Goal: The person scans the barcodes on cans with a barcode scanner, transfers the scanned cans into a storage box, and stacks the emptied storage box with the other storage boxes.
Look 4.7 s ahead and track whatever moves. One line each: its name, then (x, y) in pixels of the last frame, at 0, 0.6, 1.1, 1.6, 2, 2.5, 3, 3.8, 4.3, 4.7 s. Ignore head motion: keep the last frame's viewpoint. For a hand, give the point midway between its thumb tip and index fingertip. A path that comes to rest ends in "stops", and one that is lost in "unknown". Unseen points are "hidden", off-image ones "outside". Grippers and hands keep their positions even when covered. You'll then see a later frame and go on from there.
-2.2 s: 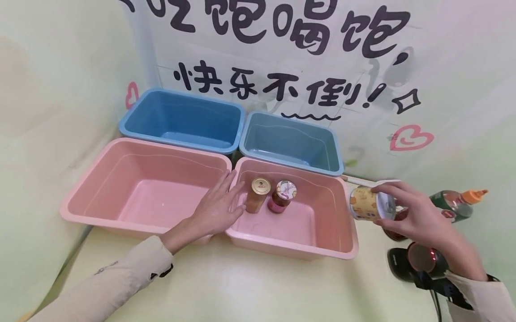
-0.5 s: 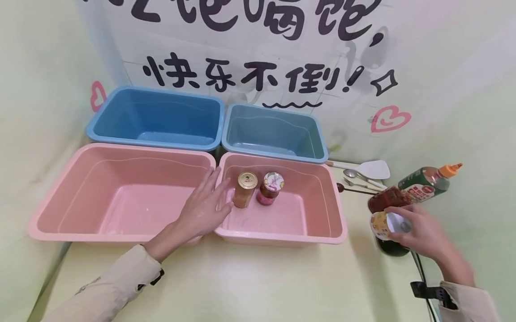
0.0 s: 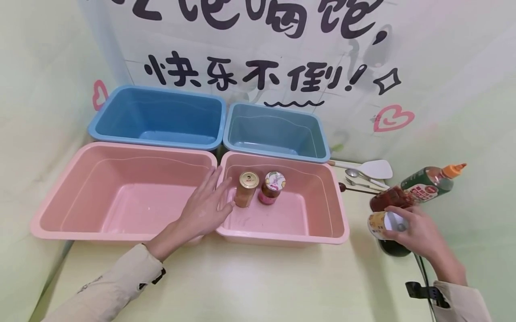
yellow-labeled can with silver lid: (385, 224) (392, 219) (383, 177) (338, 154) (316, 150) (302, 145) (294, 135) (292, 146) hidden hidden
right hand: (389, 225) (395, 220) (386, 177) (341, 156) (318, 151) (303, 146) (296, 135) (291, 147) (292, 151) (291, 133)

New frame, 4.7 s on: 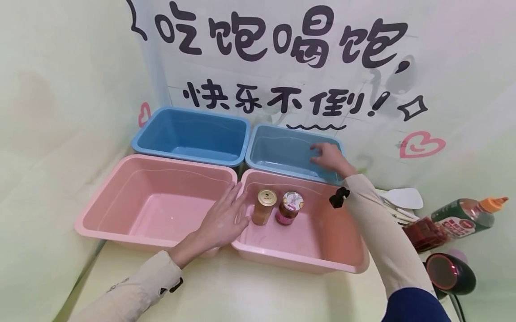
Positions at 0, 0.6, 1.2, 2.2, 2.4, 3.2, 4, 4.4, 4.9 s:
dark jar with floral lid and pink label: (289, 207) (289, 207) (286, 210) (289, 216) stops
right hand: (311, 154) (299, 181) (283, 206) (292, 212) (291, 210) (296, 210) (294, 214) (291, 215) (290, 216)

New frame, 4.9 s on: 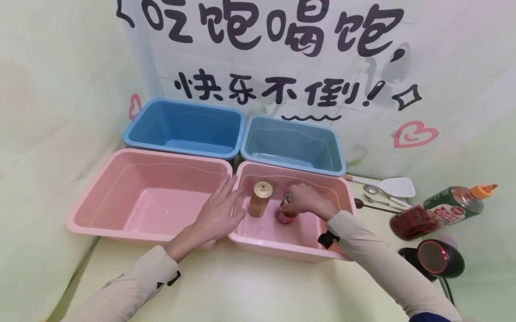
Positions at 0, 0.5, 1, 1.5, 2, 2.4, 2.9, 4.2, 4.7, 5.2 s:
dark jar with floral lid and pink label: (285, 209) (290, 211) (290, 205) (293, 203) (302, 196) (306, 192) (335, 179) (425, 241) (423, 248) (420, 240)
right hand: (286, 207) (291, 200) (291, 195) (296, 195) (306, 187) (312, 183) (347, 164) (449, 229) (445, 234) (440, 229)

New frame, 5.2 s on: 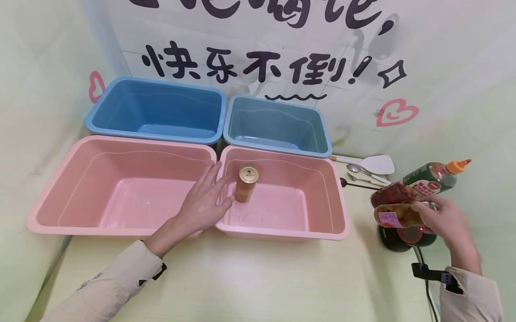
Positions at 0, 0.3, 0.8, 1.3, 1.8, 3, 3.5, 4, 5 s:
dark jar with floral lid and pink label: (401, 216) (396, 217) (395, 202) (363, 155) (274, 106) (194, 114) (192, 121) (195, 125) (196, 129)
right hand: (420, 204) (414, 206) (417, 190) (380, 141) (283, 90) (186, 101) (185, 111) (188, 113) (192, 121)

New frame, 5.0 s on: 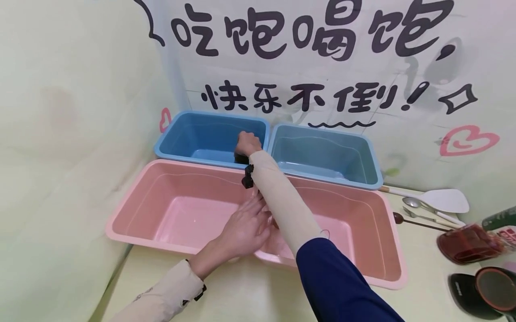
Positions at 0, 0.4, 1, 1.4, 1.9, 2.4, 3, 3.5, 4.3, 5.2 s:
amber bottle with gold lid: (283, 216) (283, 216) (283, 216) (283, 216) (283, 216) (282, 216) (295, 216) (340, 198) (409, 208) (509, 257)
right hand: (238, 148) (239, 150) (229, 141) (254, 141) (288, 202) (274, 210) (299, 206) (346, 191) (425, 203) outside

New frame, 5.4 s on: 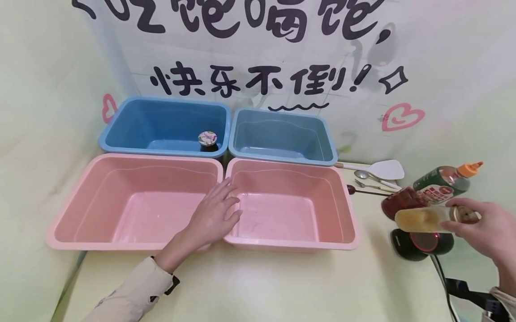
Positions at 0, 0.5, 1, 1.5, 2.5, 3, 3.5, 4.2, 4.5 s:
amber bottle with gold lid: (435, 218) (426, 225) (425, 225) (424, 225) (417, 203) (411, 151) (325, 95) (189, 108) (177, 117)
right hand: (454, 215) (444, 220) (444, 219) (443, 221) (435, 202) (430, 147) (335, 88) (191, 94) (174, 104)

